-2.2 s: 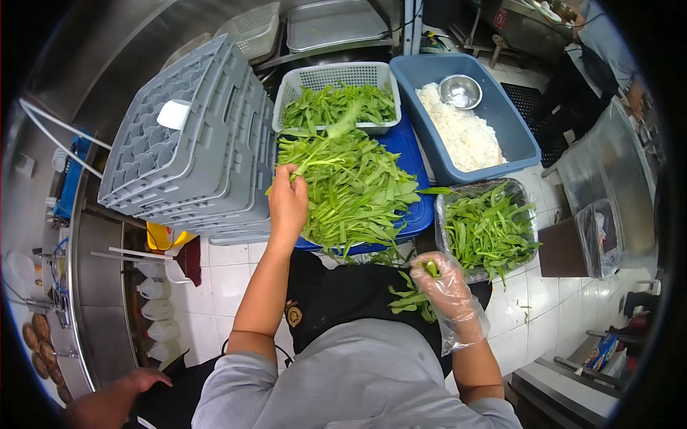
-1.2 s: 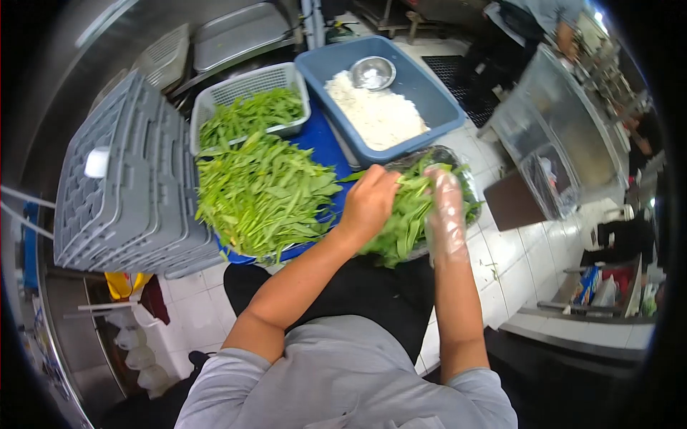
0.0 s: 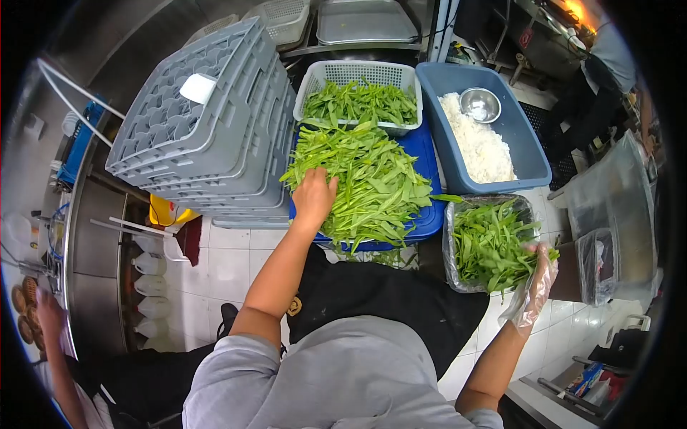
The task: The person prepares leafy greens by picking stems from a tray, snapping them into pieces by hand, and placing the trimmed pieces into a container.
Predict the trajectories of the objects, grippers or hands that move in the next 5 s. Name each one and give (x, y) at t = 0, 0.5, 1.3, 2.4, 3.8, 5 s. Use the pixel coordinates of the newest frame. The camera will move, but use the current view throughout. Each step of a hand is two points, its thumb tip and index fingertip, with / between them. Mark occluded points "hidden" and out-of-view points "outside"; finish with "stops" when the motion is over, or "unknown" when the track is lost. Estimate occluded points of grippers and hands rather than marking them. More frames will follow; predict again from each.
bunch of leafy green stems: (509, 264) (448, 268) (456, 241) (455, 285) (435, 254) (525, 260)
leafy green stem: hidden hidden hidden (366, 175) (390, 150) hidden
left hand: (331, 180)/(323, 172) (313, 163)/(316, 171) (335, 202)/(338, 202) (346, 183)/(342, 176) (360, 170)/(363, 181) (496, 236)/(491, 221)
right hand: (544, 245)/(539, 247) (457, 242)/(461, 234) (487, 206)/(483, 210) (481, 257)/(481, 262) (425, 246)/(432, 236) (561, 243)/(563, 240)

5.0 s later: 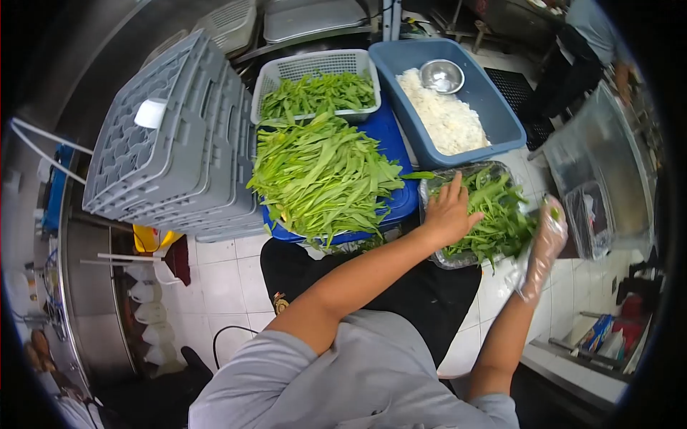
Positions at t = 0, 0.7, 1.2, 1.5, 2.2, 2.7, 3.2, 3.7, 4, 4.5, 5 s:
bunch of leafy green stems: (509, 227) (430, 254) (406, 277) (397, 256) (461, 201) (512, 237) (480, 261) (431, 276) (415, 279) (409, 287) (405, 269)
leafy green stem: hidden hidden (266, 128) (331, 146) hidden hidden hidden hidden hidden hidden hidden
leafy green stem: hidden hidden hidden hidden hidden hidden hidden hidden hidden (277, 117) (323, 163)
left hand: (472, 208)/(465, 193) (315, 194)/(312, 190) (254, 152)/(262, 171) (289, 169)/(292, 180) (392, 204)/(389, 206) (471, 214)/(466, 202) (316, 210)/(315, 202) (282, 162)/(281, 156) (319, 211)/(316, 205) (260, 150)/(253, 145) (289, 179)/(284, 175)
right hand: (544, 205)/(547, 201) (457, 223)/(457, 227) (407, 243)/(408, 240) (386, 239)/(388, 232) (419, 217)/(413, 200) (554, 214)/(548, 212) (524, 222)/(518, 219) (461, 232)/(452, 233) (432, 237)/(427, 238) (426, 243)/(421, 244) (397, 243)/(395, 234)

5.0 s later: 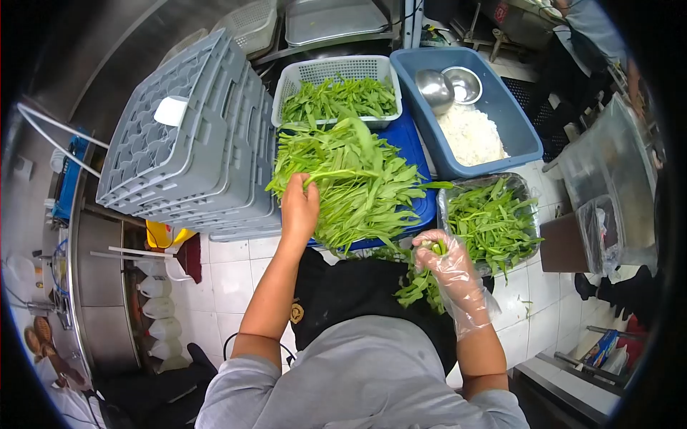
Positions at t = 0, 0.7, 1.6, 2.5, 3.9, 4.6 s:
bunch of leafy green stems: (424, 279) (454, 202) (531, 272) (358, 223) (407, 267) (340, 187)
left hand: (312, 184)/(306, 179) (387, 210)/(394, 199) (358, 239)/(354, 229) (316, 207)/(314, 202) (301, 178)/(310, 178) (330, 196)/(334, 191)
right hand: (418, 253)/(416, 244) (406, 211)/(411, 204) (578, 256)/(572, 251) (331, 228)/(325, 203) (407, 232)/(408, 228) (339, 212)/(345, 204)

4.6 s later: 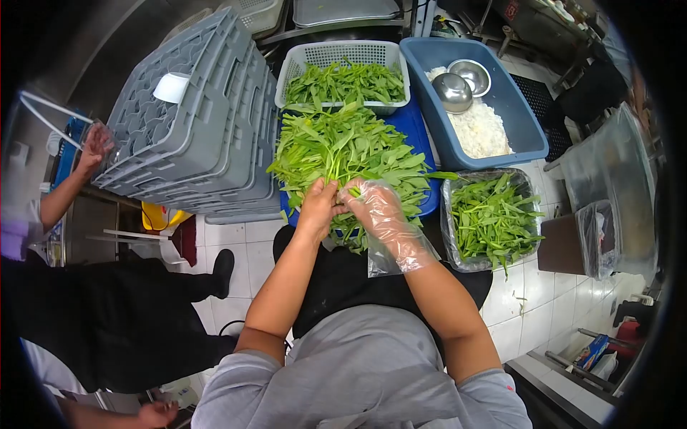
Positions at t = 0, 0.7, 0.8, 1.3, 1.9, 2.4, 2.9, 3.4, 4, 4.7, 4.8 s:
bunch of leafy green stems: (346, 172) (347, 168) (351, 170) (421, 226) (480, 265) (453, 269) (450, 270) (438, 274) (434, 221) (454, 269) (454, 274)
leafy green stem: hidden hidden hidden hidden hidden hidden hidden (325, 131) (374, 183) hidden hidden
left hand: (335, 180)/(340, 176) (344, 193)/(349, 194) (348, 194)/(353, 196) (392, 252)/(391, 260) (342, 201)/(342, 193) (299, 140)/(303, 132) (318, 171)/(315, 161) (301, 153)/(301, 149) (344, 191)/(345, 185) (336, 193)/(334, 182) (339, 192)/(337, 181)
right hand: (344, 197)/(351, 189) (501, 194)/(511, 186) (486, 202)/(498, 188) (408, 254)/(402, 236) (503, 245)/(507, 239) (471, 245)/(474, 240) (463, 247)/(467, 244) (450, 248)/(455, 242) (409, 239)/(413, 215) (468, 239)/(470, 231) (469, 246)/(474, 236)

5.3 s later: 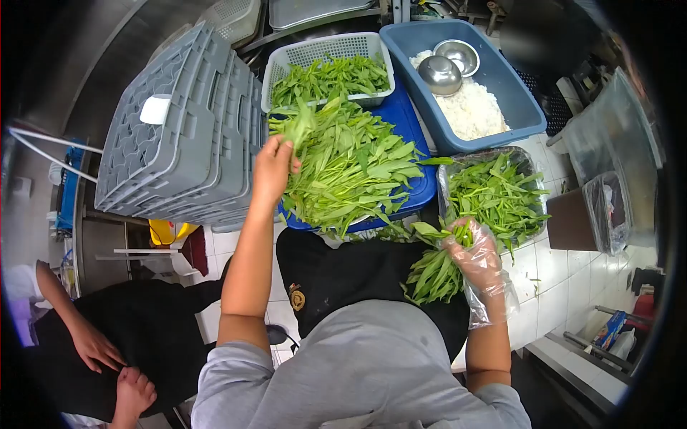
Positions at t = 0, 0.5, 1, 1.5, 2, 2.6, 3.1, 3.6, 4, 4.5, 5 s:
bunch of leafy green stems: (438, 268) (421, 291) (430, 286) (427, 285) (421, 283) (419, 284) (412, 280) (372, 227) (337, 204) (418, 196) (406, 265)
small green leaf sprig: (298, 127) (458, 148) hidden hidden hidden hidden hidden hidden hidden hidden hidden
leafy green stem: hidden hidden hidden hidden hidden hidden hidden hidden hidden (300, 183) (361, 216)
left hand: (288, 141)/(293, 139) (441, 160)/(443, 153) (318, 187)/(314, 176) (273, 118)/(267, 118) (308, 165)/(297, 152) (342, 220)/(332, 216) (283, 169)/(288, 171) (303, 183)/(314, 182) (313, 192)/(319, 186) (300, 213)/(302, 213) (336, 238)/(344, 245)
right hand: (448, 243)/(454, 227) (417, 276)/(423, 261) (430, 266)/(434, 252) (431, 265)/(435, 254) (416, 263)/(424, 247) (417, 264)/(424, 250) (406, 262)/(413, 244) (357, 215)/(364, 192) (325, 210)/(329, 190) (435, 155)/(433, 150) (401, 241)/(406, 225)

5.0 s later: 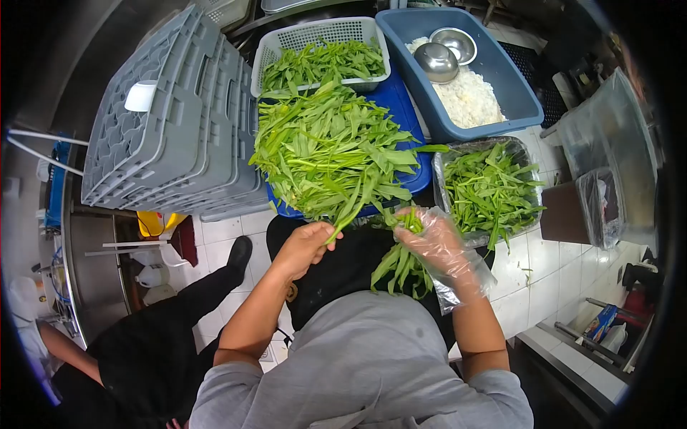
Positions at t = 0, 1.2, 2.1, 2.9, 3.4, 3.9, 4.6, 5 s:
bunch of leafy green stems: (404, 255) (443, 215) (489, 217) (325, 39) (334, 69) (335, 61) hidden hidden
leafy green stem: (356, 204) (403, 200) hidden hidden hidden hidden hidden hidden
left hand: (330, 227)/(338, 234) (397, 232)/(391, 241) (487, 248)/(489, 173) (329, 57)/(305, 32) (333, 82)/(317, 67) (331, 70)/(309, 58) (289, 75)/(282, 69) (248, 138)/(253, 131)
right hand: (399, 231)/(403, 214) (411, 244)/(409, 228) (519, 168)/(510, 164) (478, 183)/(477, 179) (441, 210)/(440, 209) (431, 223)/(426, 231) (421, 243)/(416, 249) (314, 250)/(313, 219)

